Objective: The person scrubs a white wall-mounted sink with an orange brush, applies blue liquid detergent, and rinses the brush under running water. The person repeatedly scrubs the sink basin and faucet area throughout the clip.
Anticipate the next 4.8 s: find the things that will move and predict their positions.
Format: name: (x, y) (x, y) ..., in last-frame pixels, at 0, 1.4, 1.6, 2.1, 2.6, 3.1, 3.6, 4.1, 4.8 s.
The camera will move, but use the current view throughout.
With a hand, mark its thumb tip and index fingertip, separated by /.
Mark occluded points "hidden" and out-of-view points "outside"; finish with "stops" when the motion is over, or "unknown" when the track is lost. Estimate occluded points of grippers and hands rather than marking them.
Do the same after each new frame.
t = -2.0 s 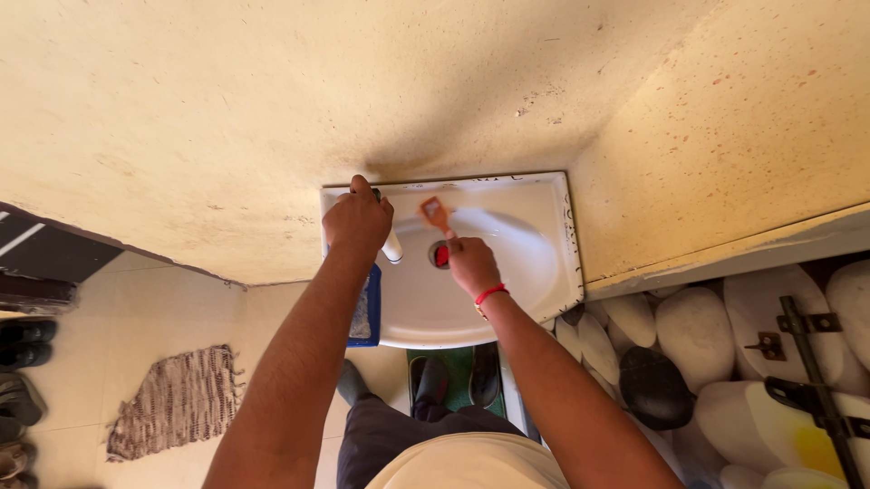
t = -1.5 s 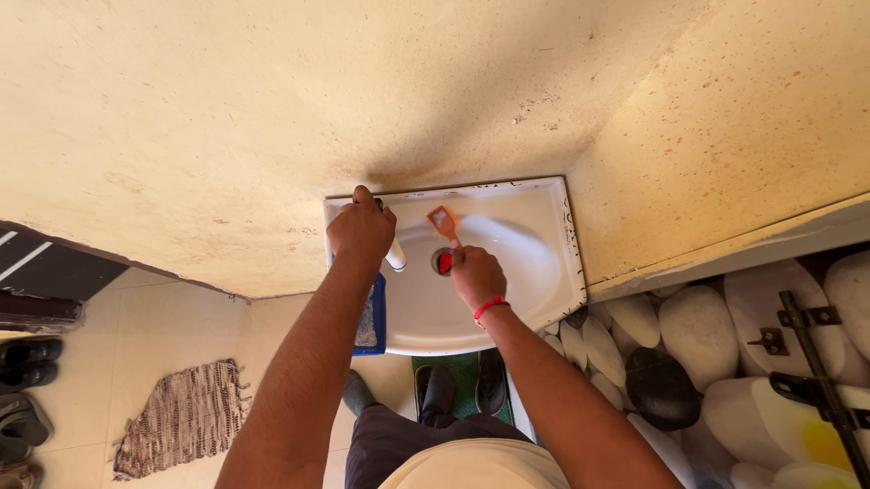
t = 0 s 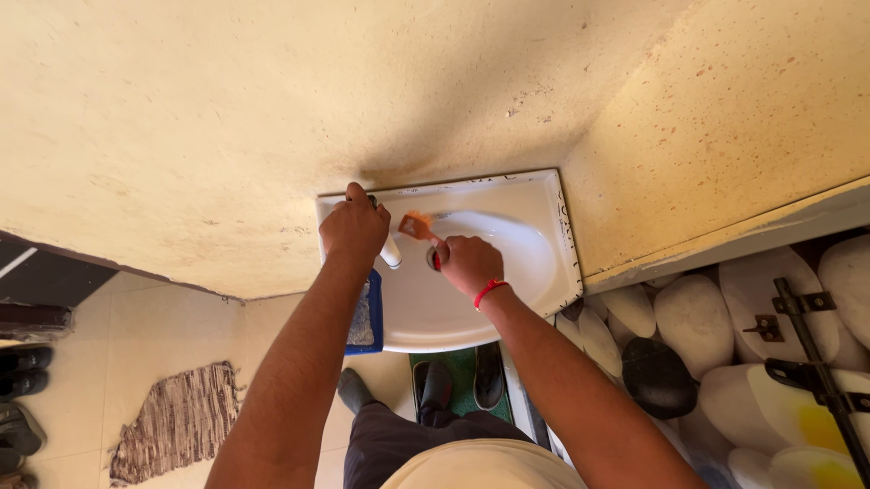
orange scrub brush: (419, 230) (496, 200) (435, 218) (534, 200) (513, 218) (452, 212) (521, 214) (418, 220) (482, 204)
right hand: (437, 239)/(455, 264) (500, 217)/(495, 240) (455, 231)/(459, 259) (535, 213)/(531, 238) (523, 233)/(524, 256) (461, 220)/(465, 245) (524, 225)/(521, 252) (432, 234)/(435, 265) (485, 217)/(485, 241)

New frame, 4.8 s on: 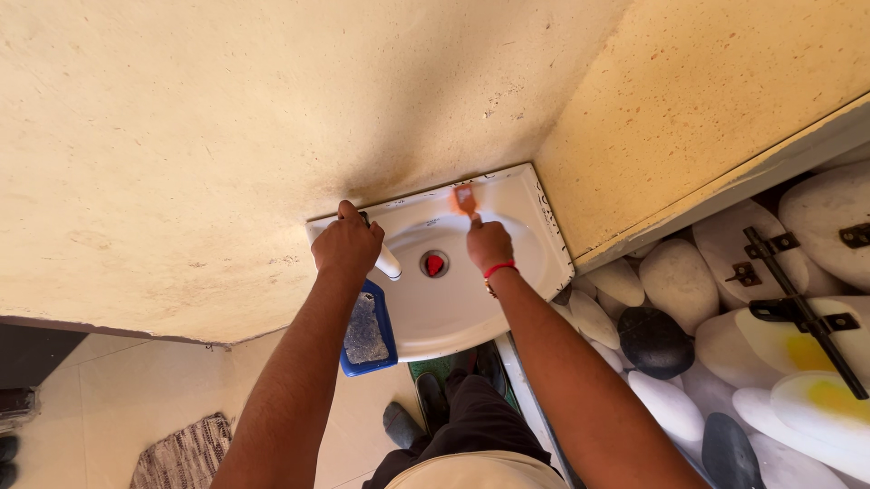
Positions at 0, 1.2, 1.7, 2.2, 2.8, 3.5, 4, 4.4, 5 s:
orange scrub brush: (468, 204) (422, 225) (441, 216) (433, 220) (419, 225) (405, 226) (481, 204) (403, 225) (470, 204)
right hand: (473, 215)/(475, 239) (435, 237)/(443, 267) (450, 229)/(455, 261) (446, 231)/(452, 260) (436, 235)/(444, 263) (424, 233)/(434, 264) (487, 214)/(487, 239) (420, 231)/(429, 261) (475, 216)/(477, 237)

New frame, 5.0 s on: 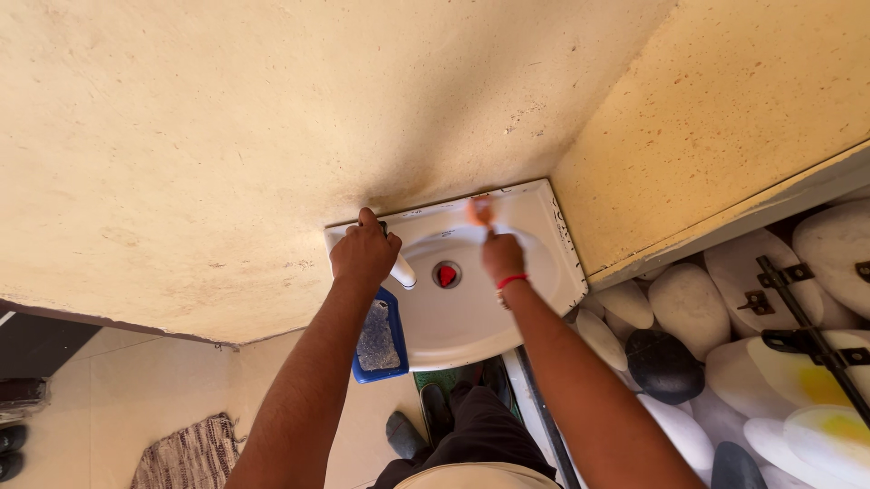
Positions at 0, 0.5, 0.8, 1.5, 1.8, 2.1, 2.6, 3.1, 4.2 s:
orange scrub brush: (484, 215) (453, 220) (510, 208) (463, 218) (523, 209) (434, 226) (491, 217) (463, 226) (496, 206)
right hand: (490, 226)/(490, 247) (466, 226)/(471, 253) (517, 217)/(517, 240) (476, 225)/(485, 253) (528, 219)/(529, 241) (446, 236)/(452, 262) (501, 222)/(506, 250) (469, 238)/(472, 264) (496, 221)/(495, 247)

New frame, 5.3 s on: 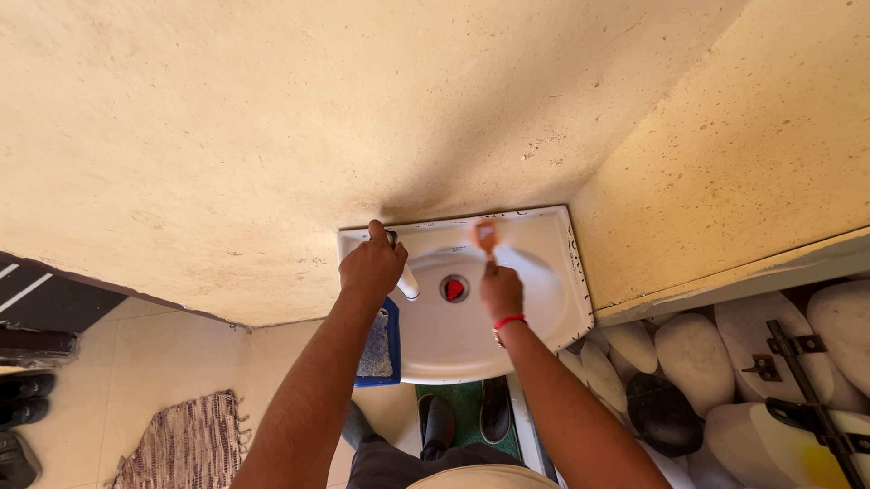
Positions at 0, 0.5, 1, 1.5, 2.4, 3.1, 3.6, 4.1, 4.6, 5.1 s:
orange scrub brush: (487, 240) (473, 243) (472, 247) (479, 255) (453, 254) (458, 249) (415, 252) (473, 248) (460, 247) (427, 251)
right hand: (488, 255)/(485, 282) (479, 256)/(479, 283) (474, 259)/(473, 285) (479, 264)/(473, 293) (458, 266)/(451, 299) (464, 259)/(461, 290) (429, 261)/(433, 295) (479, 259)/(473, 291) (467, 257)/(463, 291) (439, 260)/(440, 292)

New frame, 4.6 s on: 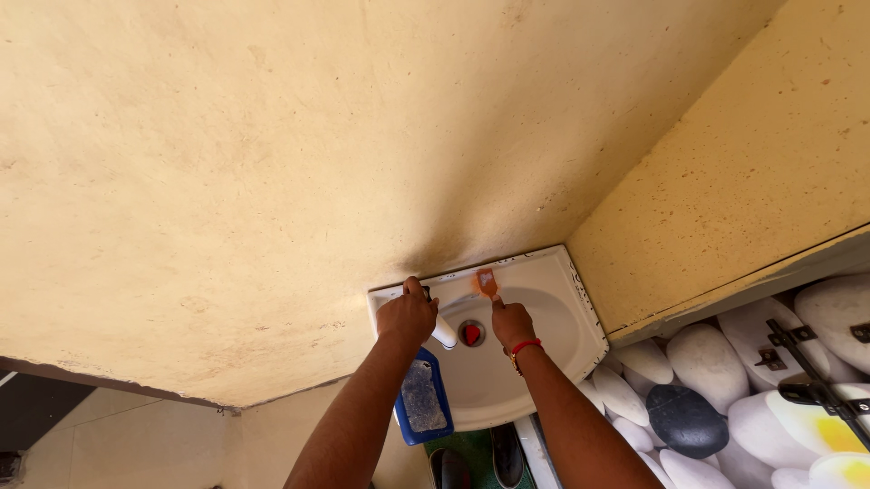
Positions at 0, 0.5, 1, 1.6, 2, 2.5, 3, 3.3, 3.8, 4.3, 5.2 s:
orange scrub brush: (488, 285) (461, 293) (446, 292) (500, 281) (460, 290) (497, 281) (455, 292) (472, 287) (471, 287) (459, 292) (448, 283)
right hand: (495, 294)/(497, 326) (473, 300)/(479, 329) (461, 300)/(469, 333) (508, 288)/(509, 317) (474, 295)/(481, 327) (504, 289)/(504, 318) (468, 298)/(480, 326) (484, 295)/(494, 323) (481, 296)/(491, 324) (473, 300)/(484, 330) (462, 294)/(465, 324)

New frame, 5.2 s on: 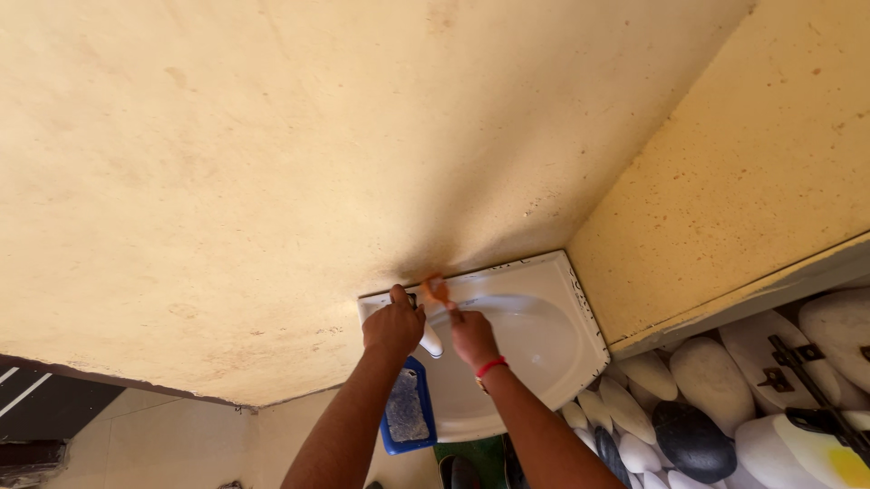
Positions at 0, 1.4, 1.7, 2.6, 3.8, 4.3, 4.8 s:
orange scrub brush: (439, 292) (515, 280) (507, 284) (525, 290) (435, 310) (531, 290) (442, 295)
right hand: (453, 304)/(456, 335) (519, 294)/(519, 319) (512, 296)/(513, 322) (533, 299)/(528, 327) (449, 321)/(459, 353) (540, 299)/(537, 331) (455, 305)/(462, 336)

